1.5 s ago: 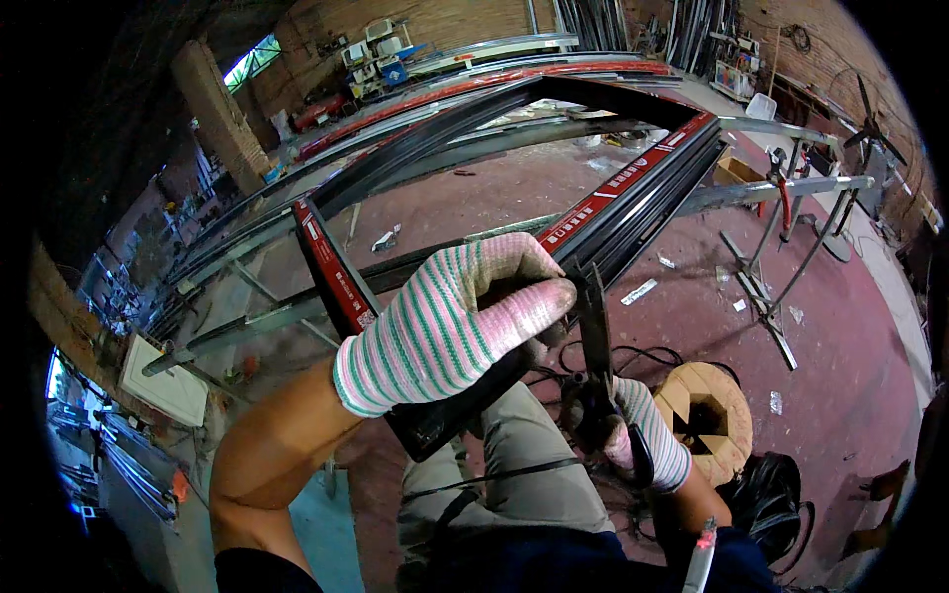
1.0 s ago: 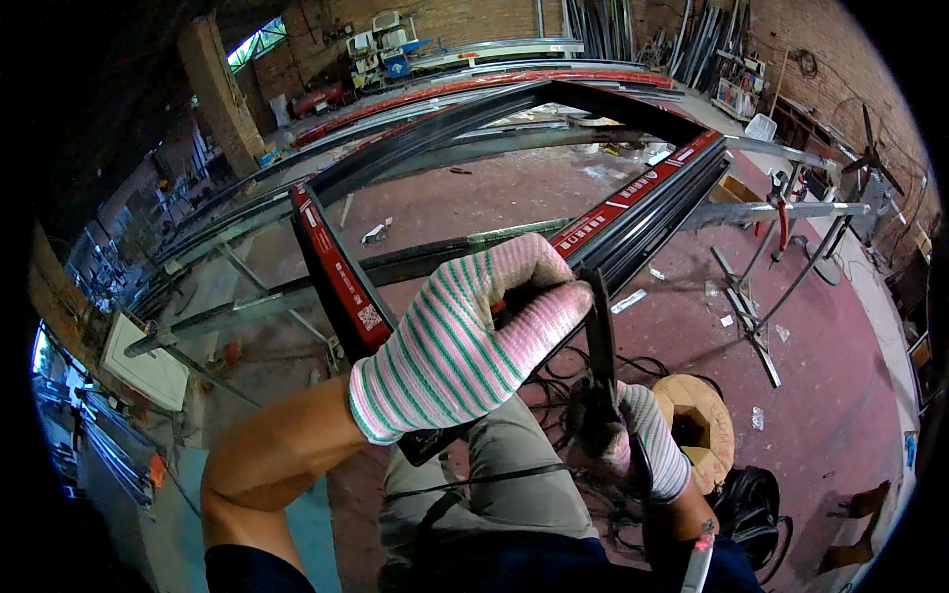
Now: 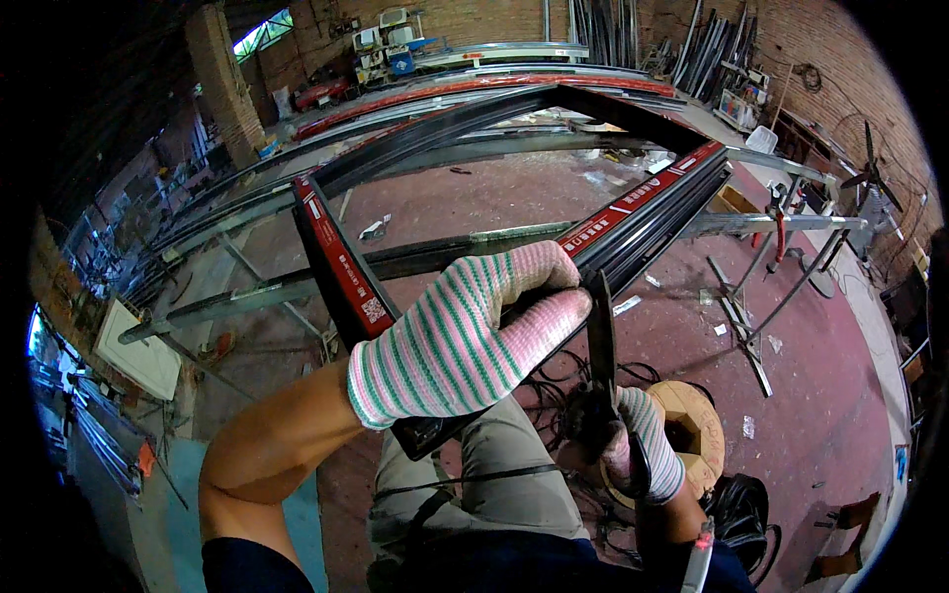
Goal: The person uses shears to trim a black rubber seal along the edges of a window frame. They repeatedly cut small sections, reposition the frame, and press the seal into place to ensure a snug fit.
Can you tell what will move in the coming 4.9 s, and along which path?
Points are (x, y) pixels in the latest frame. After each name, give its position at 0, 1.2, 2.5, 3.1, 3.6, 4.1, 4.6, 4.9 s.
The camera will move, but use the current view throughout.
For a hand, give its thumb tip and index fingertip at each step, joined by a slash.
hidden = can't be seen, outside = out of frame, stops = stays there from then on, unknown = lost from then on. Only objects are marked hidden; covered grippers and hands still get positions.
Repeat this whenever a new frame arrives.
large black shears: (605, 385) (605, 389) (597, 400) (593, 403) (588, 398) (580, 399) (598, 395) (634, 407)
shorter black rubber seal strip: (596, 264) (592, 270) (586, 281) (582, 284) (582, 281) (580, 278) (576, 286) (520, 324)
left hand: (574, 306)/(567, 311) (574, 310)/(569, 319) (570, 330)/(569, 331) (573, 336)/(565, 331) (568, 329)/(570, 326) (566, 327)/(559, 335) (564, 328)/(557, 336) (473, 367)/(484, 362)
right hand: (580, 437)/(577, 423) (590, 443)/(585, 428) (572, 462)/(570, 447) (580, 451)/(560, 445) (566, 448)/(547, 434) (554, 449)/(547, 428) (612, 444)/(548, 434) (604, 422)/(591, 430)

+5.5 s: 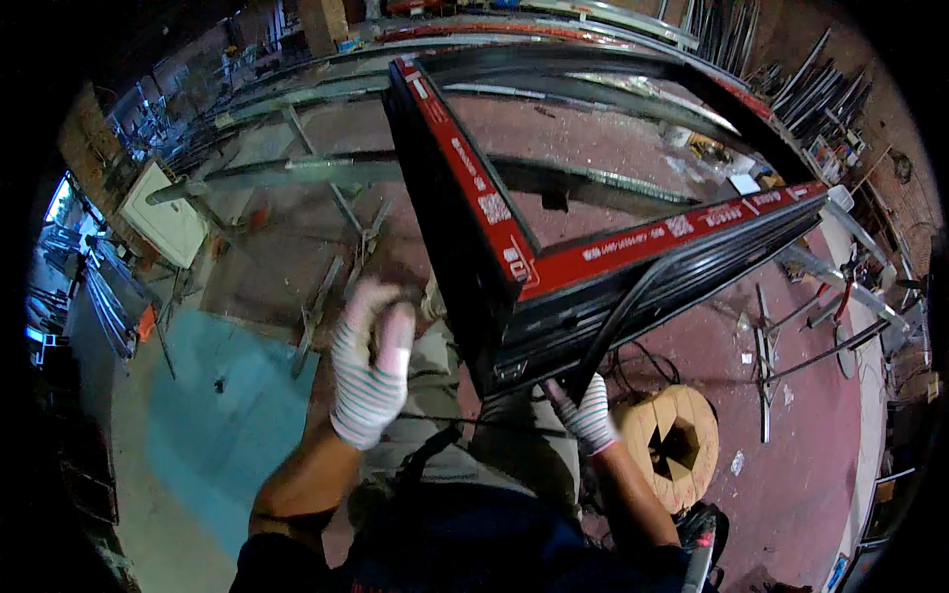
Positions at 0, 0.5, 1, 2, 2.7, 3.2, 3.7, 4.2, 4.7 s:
long black rubber seal strip: (482, 421) (489, 421) (505, 427) (500, 426) (490, 426) (502, 428) stops
shorter black rubber seal strip: (630, 296) (630, 296) (630, 296) (634, 295) (600, 297) (601, 314) (596, 298) (564, 311) (583, 304)
left hand: (404, 314)/(406, 298) (453, 375)/(455, 366) (497, 409)/(496, 397) (475, 440)/(473, 435) (477, 438)/(479, 434) (484, 438)/(486, 434) (483, 441)/(484, 439) (487, 442)/(486, 440) (489, 447)/(487, 444)
right hand: (545, 380)/(552, 365) (547, 337)/(547, 326) (657, 370)/(664, 356) (564, 317)/(591, 284) (538, 355)/(539, 223) (600, 364)/(580, 339) (594, 341)/(579, 315) (559, 340)/(534, 309) (540, 346)/(530, 258)

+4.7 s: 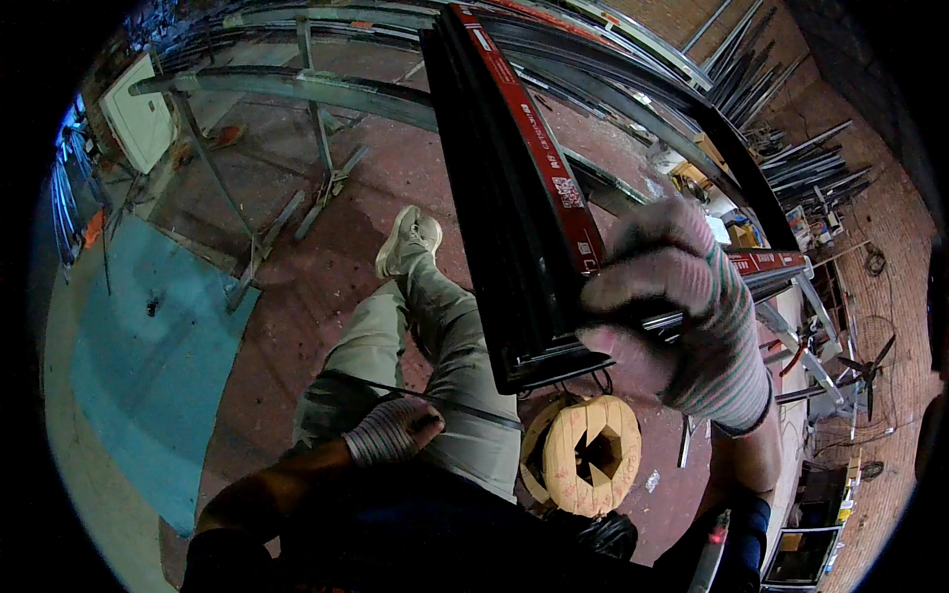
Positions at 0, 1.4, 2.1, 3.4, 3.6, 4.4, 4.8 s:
shorter black rubber seal strip: (623, 314) (621, 294) (622, 306) (616, 306) (616, 306) (616, 306) hidden
left hand: (439, 427)/(436, 423) (440, 425)/(436, 419) (439, 419)/(435, 416) (434, 419)/(430, 419) (433, 418)/(430, 417) (414, 404)/(418, 406) (342, 207)/(353, 191)
right hand: (586, 349)/(602, 259) (583, 339)/(605, 197) (620, 344)/(613, 232) (660, 324)/(655, 235) (667, 316)/(663, 236) (722, 298)/(721, 235) (760, 263)/(755, 244)

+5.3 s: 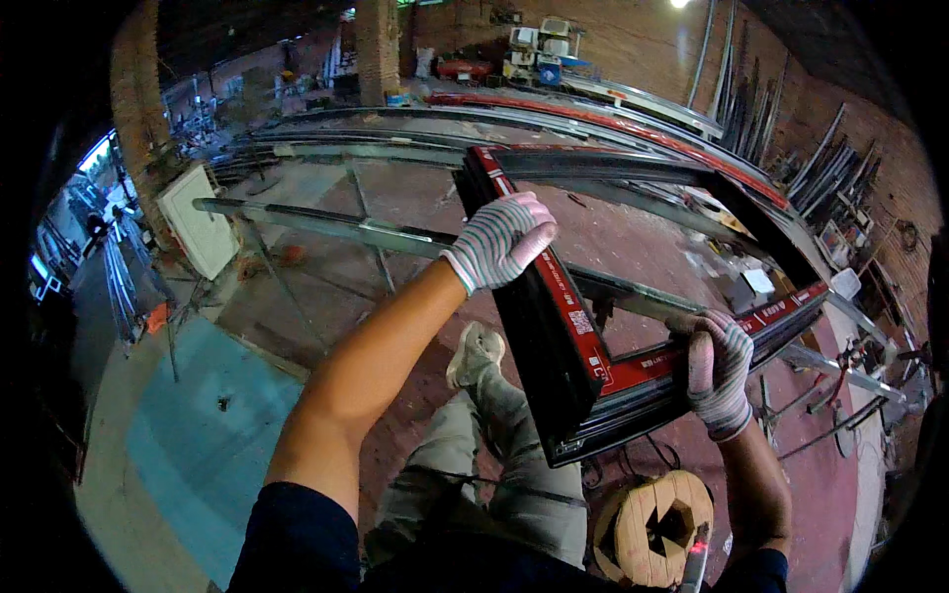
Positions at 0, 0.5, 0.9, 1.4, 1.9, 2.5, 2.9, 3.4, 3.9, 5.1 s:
black window frame with red tape: (630, 259) (595, 275) (582, 274) (597, 282) (602, 277) (605, 279) (604, 268) (599, 289) (577, 272) (577, 272)
long black rubber seal strip: (504, 485) (504, 485) (504, 485) (504, 485) (499, 489) (490, 490) (481, 491) (482, 489) (506, 485) (469, 462)
left hand: (549, 235)/(543, 236) (562, 353)/(553, 297) (465, 334)/(472, 263) (486, 353)/(493, 283) (468, 340)/(480, 269) (464, 343)/(483, 267) (482, 352)/(487, 268) (522, 369)/(511, 281) (494, 481)/(498, 489) (317, 355)/(328, 360)
right hand: (691, 339)/(681, 325) (745, 312)/(706, 291) (744, 383)/(735, 361) (567, 481)/(573, 468) (508, 502)/(504, 484) (502, 499)/(501, 482) (502, 499)/(501, 481) (505, 500)/(498, 484) (535, 497)/(535, 487) (658, 518)/(657, 515)

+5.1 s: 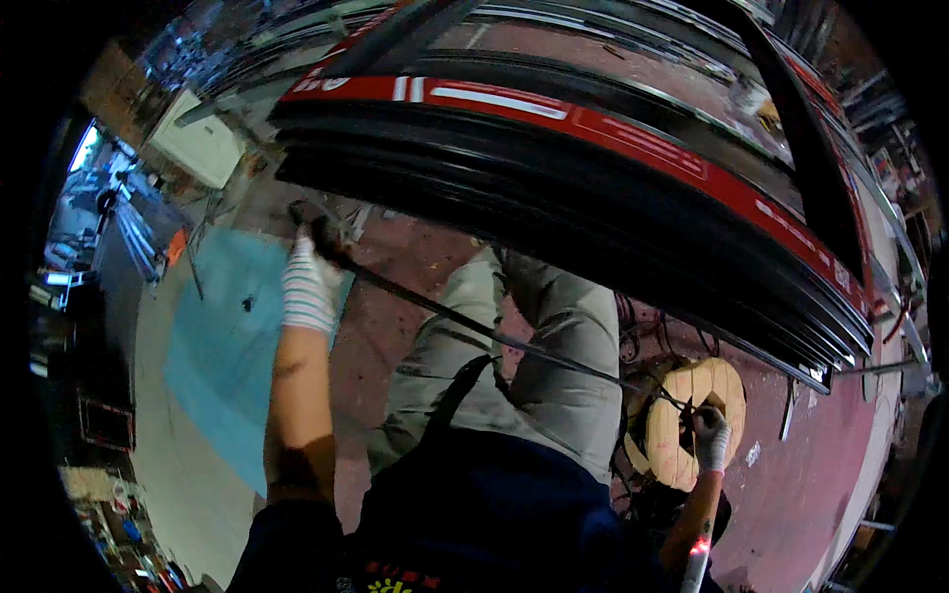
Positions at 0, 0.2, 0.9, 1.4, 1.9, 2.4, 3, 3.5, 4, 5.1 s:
large black shears: hidden hidden hidden hidden hidden hidden (632, 378) (652, 434) (646, 450) (644, 453)
long black rubber seal strip: (489, 332) (513, 351) (597, 363) (586, 371) (596, 362) (584, 355) (566, 346) (613, 379) (610, 389) (613, 398)
left hand: (302, 230)/(317, 233) (274, 231)/(290, 247) (541, 375)/(544, 375) (560, 380)/(558, 374) (563, 405)/(560, 396) (583, 413)/(585, 401) (570, 365)/(564, 358) (606, 385)/(602, 385) (604, 394)/(599, 394) (605, 399)/(598, 397)
right hand: (695, 412)/(694, 409) (696, 418)/(698, 415) (639, 388)/(637, 341) (619, 365)/(617, 346) (614, 301)/(619, 295) (596, 296)/(602, 289) (629, 345)/(630, 337) (651, 468)/(629, 451) (638, 482)/(642, 445) (625, 487)/(630, 474)

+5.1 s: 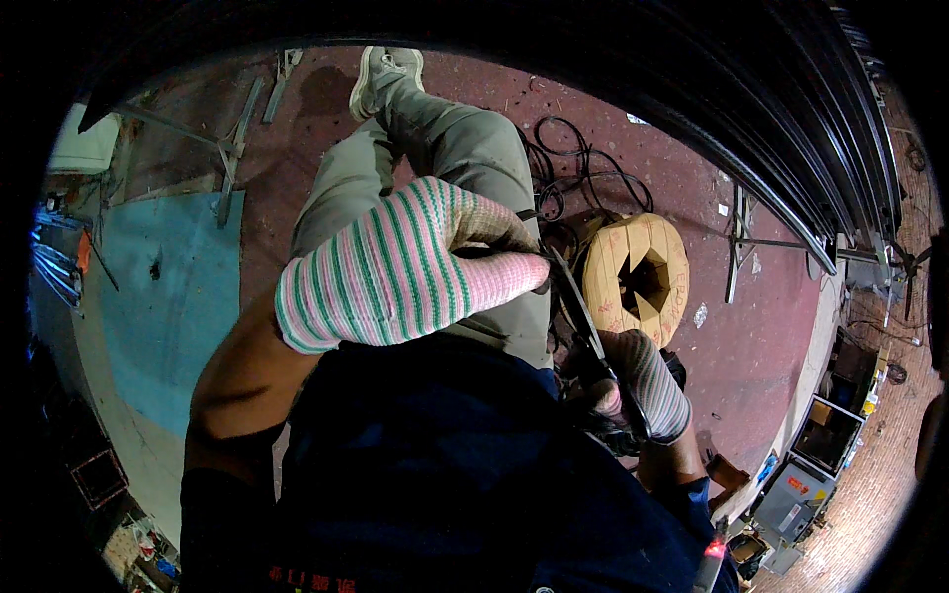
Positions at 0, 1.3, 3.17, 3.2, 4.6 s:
large black shears: (590, 338) (554, 293) (616, 275) stops
long black rubber seal strip: (537, 270) (836, 310) (696, 162) (695, 161) (711, 191)
left hand: (525, 273)/(516, 270) (819, 342)/(841, 280) (860, 180)/(857, 117) (859, 179)/(857, 118) (863, 190)/(858, 112)
right hand: (573, 387)/(576, 363) (538, 272)/(537, 256) (518, 344)/(515, 324) (515, 346)/(513, 323) (492, 356)/(504, 344)

